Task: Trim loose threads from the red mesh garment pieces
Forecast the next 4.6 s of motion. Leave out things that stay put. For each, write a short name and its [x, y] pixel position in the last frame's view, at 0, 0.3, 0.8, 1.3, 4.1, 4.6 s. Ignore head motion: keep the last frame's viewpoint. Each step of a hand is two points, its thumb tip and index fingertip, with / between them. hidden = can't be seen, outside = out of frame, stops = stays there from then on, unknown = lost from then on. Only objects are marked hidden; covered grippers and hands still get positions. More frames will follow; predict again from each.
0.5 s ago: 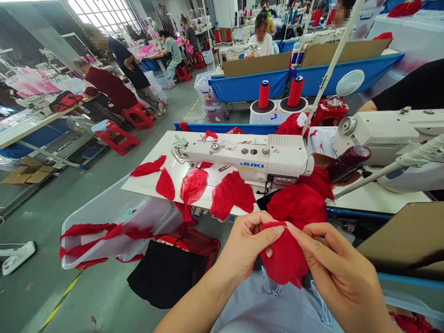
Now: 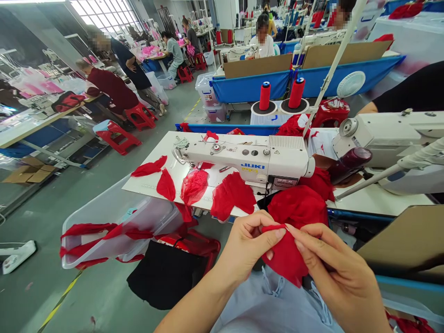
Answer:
red mesh garment piece: [284, 254] [287, 258] [287, 253] [289, 258] [196, 201] [192, 194]
left hand: [287, 231]/[283, 238] [286, 230]/[280, 237] [287, 232]/[282, 240] [287, 234]/[280, 243] [196, 199]/[201, 206] [194, 189]/[197, 193]
right hand: [301, 246]/[285, 228] [303, 243]/[295, 229] [312, 254]/[292, 231] [307, 243]/[297, 228] unknown

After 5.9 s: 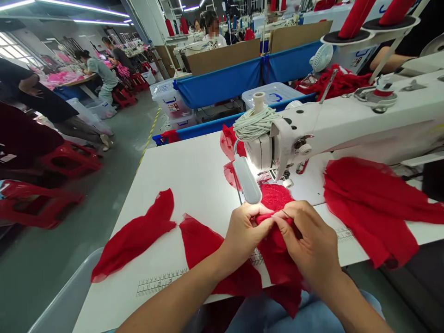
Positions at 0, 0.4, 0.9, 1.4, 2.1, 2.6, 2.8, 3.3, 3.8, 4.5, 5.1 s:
red mesh garment piece: [279, 248] [285, 248] [277, 254] [286, 251] [286, 246] [287, 260] [283, 259] [283, 242] [291, 261] [273, 242] [304, 288]
needle-tipped thread picker with dark handle: hidden hidden hidden [308, 212] [313, 219] [315, 243] [315, 255] hidden hidden hidden hidden
left hand: [276, 219]/[276, 228] [279, 220]/[273, 230] [277, 226]/[273, 235] [282, 222]/[276, 226] [273, 211]/[271, 216] [293, 241]/[280, 232] [286, 231]/[276, 237] [272, 217]/[272, 221] [275, 218]/[271, 230] [260, 206]/[264, 212] [300, 264]/[290, 254]
right hand: [281, 215]/[278, 219] [299, 210]/[296, 223] [289, 212]/[289, 226] [299, 213]/[291, 214] [294, 218]/[289, 208] [298, 231]/[290, 230] [295, 238]/[288, 228] [291, 254]/[280, 245] [301, 226]/[299, 217] [282, 245]/[275, 244] [320, 252]/[319, 253]

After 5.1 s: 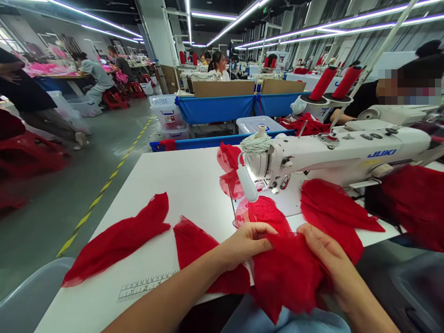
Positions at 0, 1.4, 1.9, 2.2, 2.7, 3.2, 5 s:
red mesh garment piece: [286, 270] [345, 253] [321, 247] [321, 247] [321, 247] [328, 249] hidden
needle-tipped thread picker with dark handle: hidden hidden [357, 258] [364, 254] [374, 261] [387, 270] hidden
left hand: [284, 247]/[276, 245] [338, 229]/[343, 235] [340, 243]/[341, 227] [338, 233]/[335, 224] [335, 231]/[332, 223] [345, 238]/[338, 226] unknown
right hand: [297, 240]/[296, 246] [349, 265]/[336, 252] [334, 236]/[333, 225] [335, 233]/[331, 227] [344, 234]/[336, 232] [356, 244]/[349, 243] [406, 326]/[386, 318]

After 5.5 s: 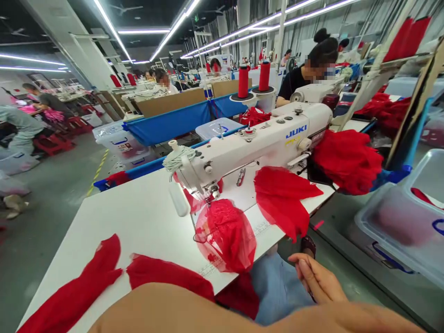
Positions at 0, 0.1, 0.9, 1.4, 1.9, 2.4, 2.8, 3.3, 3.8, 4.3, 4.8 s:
red mesh garment piece: [284, 197] [284, 197] [288, 198] [245, 255] [242, 245] [246, 271] [237, 272] [228, 282] [226, 293] [228, 271] [217, 269]
needle-tipped thread picker with dark handle: hidden hidden hidden [286, 248] [292, 248] [286, 271] [280, 292] [259, 269] [263, 260] [258, 256] [241, 238]

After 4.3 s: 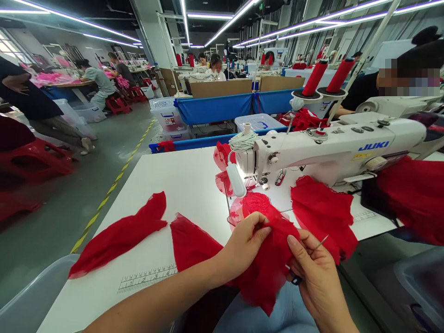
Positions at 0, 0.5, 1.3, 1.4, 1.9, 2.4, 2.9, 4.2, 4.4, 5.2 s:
red mesh garment piece: [268, 259] [252, 252] stops
needle-tipped thread picker with dark handle: [308, 258] [287, 234] [281, 228] [281, 229] hidden hidden hidden hidden [275, 264] hidden
left hand: [274, 226]/[267, 231] [258, 215]/[253, 220] [263, 221]/[259, 220] [264, 222]/[259, 220] [260, 215]/[257, 219] [259, 216]/[258, 219] [261, 217]/[257, 221] stops
right hand: [291, 234]/[289, 236] [267, 220]/[267, 219] [269, 222]/[266, 215] [267, 220]/[263, 222] [275, 229]/[267, 214] [274, 233]/[259, 216] [271, 236]/[260, 219] [264, 231]/[261, 221] [271, 222]/[268, 216] [271, 237]/[259, 220]

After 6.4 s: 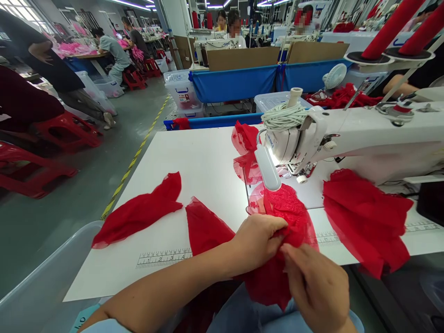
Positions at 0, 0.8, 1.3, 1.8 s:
red mesh garment piece: [272, 268] [281, 266] stops
left hand: [281, 237]/[272, 241] [292, 245]/[292, 244] [298, 245]/[297, 244] [295, 237]/[301, 237]
right hand: [288, 252]/[277, 251] [307, 239]/[303, 233] unknown

